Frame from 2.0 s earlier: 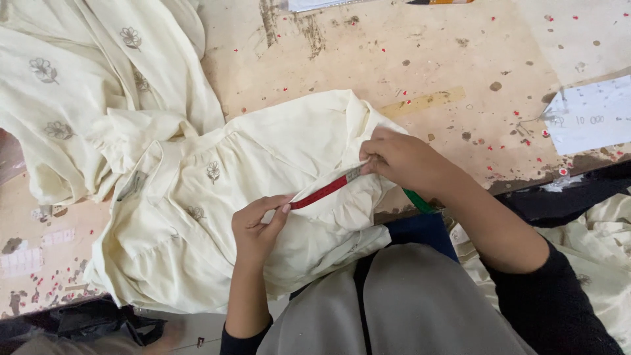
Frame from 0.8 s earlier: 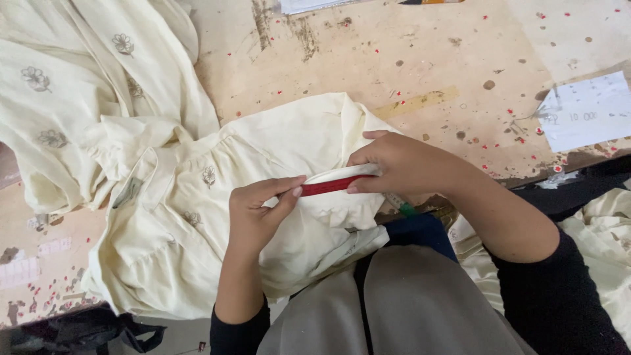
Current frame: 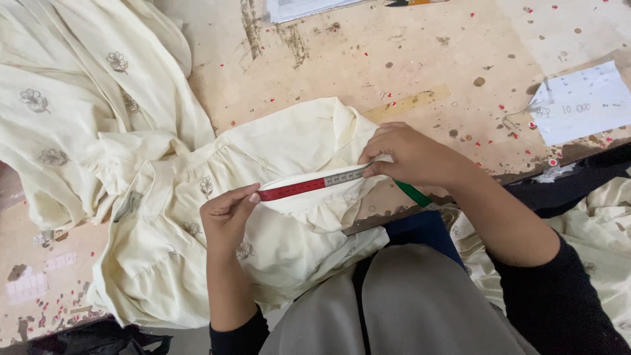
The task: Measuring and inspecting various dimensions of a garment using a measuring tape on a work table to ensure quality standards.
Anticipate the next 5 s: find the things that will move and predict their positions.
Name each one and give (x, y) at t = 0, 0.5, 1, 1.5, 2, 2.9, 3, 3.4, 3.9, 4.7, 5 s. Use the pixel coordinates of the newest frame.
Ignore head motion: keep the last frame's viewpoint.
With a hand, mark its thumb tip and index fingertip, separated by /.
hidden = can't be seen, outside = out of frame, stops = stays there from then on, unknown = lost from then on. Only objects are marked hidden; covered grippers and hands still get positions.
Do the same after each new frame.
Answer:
multicolored measuring tape: (340, 177) (333, 194) (337, 190) (337, 193) (339, 184) (343, 110) (337, 113) (319, 117) (314, 111) (302, 120) (374, 130)
cream embroidered garment: (242, 215) (234, 217) (238, 214) (239, 213) (239, 215) (232, 197) (227, 203) (227, 204) (221, 203) (228, 178) (229, 182)
left hand: (255, 195)/(254, 186) (330, 207)/(322, 189) (302, 209)/(299, 212) (300, 208)/(298, 213) (303, 198)/(299, 200) (311, 129)/(307, 128) (310, 126)/(305, 132) (306, 124)/(297, 135) (298, 122)/(282, 133) (303, 121)/(298, 111) (295, 116)/(295, 111)
right hand: (363, 174)/(365, 174) (334, 201)/(333, 190) (347, 200)/(327, 179) (344, 207)/(324, 174) (349, 190)/(324, 159) (342, 121)/(339, 109) (342, 118)/(336, 113) (325, 125)/(311, 114) (344, 85)/(335, 94) (313, 118)/(314, 111) (331, 86)/(328, 92)

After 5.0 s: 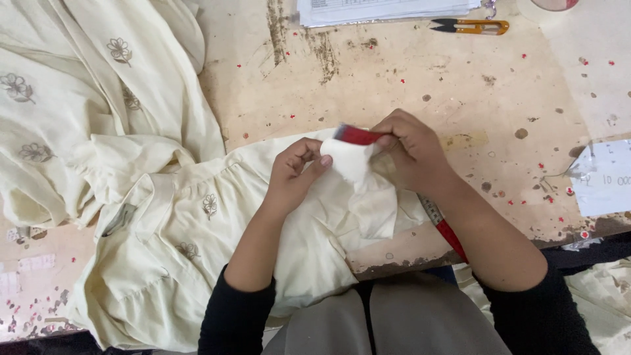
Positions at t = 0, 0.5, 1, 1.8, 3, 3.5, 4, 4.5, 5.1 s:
multicolored measuring tape: (419, 195) (405, 206) (433, 209) (404, 204) (399, 215) (406, 213) (390, 209) (367, 159) (384, 205)
left hand: (327, 159)/(327, 152) (284, 137)/(292, 136) (290, 146)/(296, 144) (307, 151)/(311, 142) (320, 148)/(324, 139) (319, 149)/(322, 133) (313, 145)/(322, 135) (328, 159)/(325, 137) (337, 173)/(341, 154)
right hand: (377, 138)/(370, 140) (405, 133)/(421, 128) (379, 139)/(381, 152) (398, 113)/(399, 126) (405, 134)/(392, 151) (374, 162)/(382, 174) (362, 155)/(363, 150) (359, 159)/(361, 152) (357, 191)/(360, 114)

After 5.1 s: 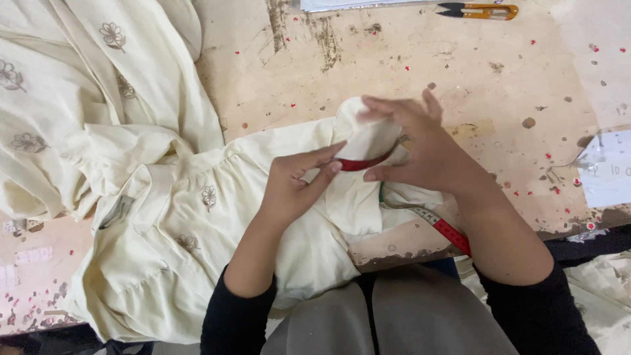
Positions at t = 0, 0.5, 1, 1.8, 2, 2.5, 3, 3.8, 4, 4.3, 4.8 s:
multicolored measuring tape: (386, 197) (380, 192) (390, 195) (367, 216) (360, 220) (385, 214) (418, 184) (379, 179) stops
cream embroidered garment: (243, 221) (246, 220) (281, 220) (254, 227) (248, 227) (247, 225) (253, 224) (254, 227) (257, 223) (261, 223) (263, 225)
left hand: (339, 164)/(342, 144) (325, 158)/(327, 136) (309, 151)/(307, 127) (360, 183)/(360, 131) (364, 197)/(348, 152) (335, 196)/(322, 197) (324, 178)/(312, 183) (292, 162)/(286, 169) (286, 159)/(279, 166) stops
right hand: (359, 182)/(363, 102) (381, 171)/(385, 146) (388, 165)/(383, 148) (361, 189)/(343, 128) (352, 191)/(353, 156) (368, 196)/(360, 156) (378, 175)/(370, 143) (383, 191)/(362, 156) (390, 190)/(363, 159) (396, 186)/(366, 155) (399, 184)/(370, 158)

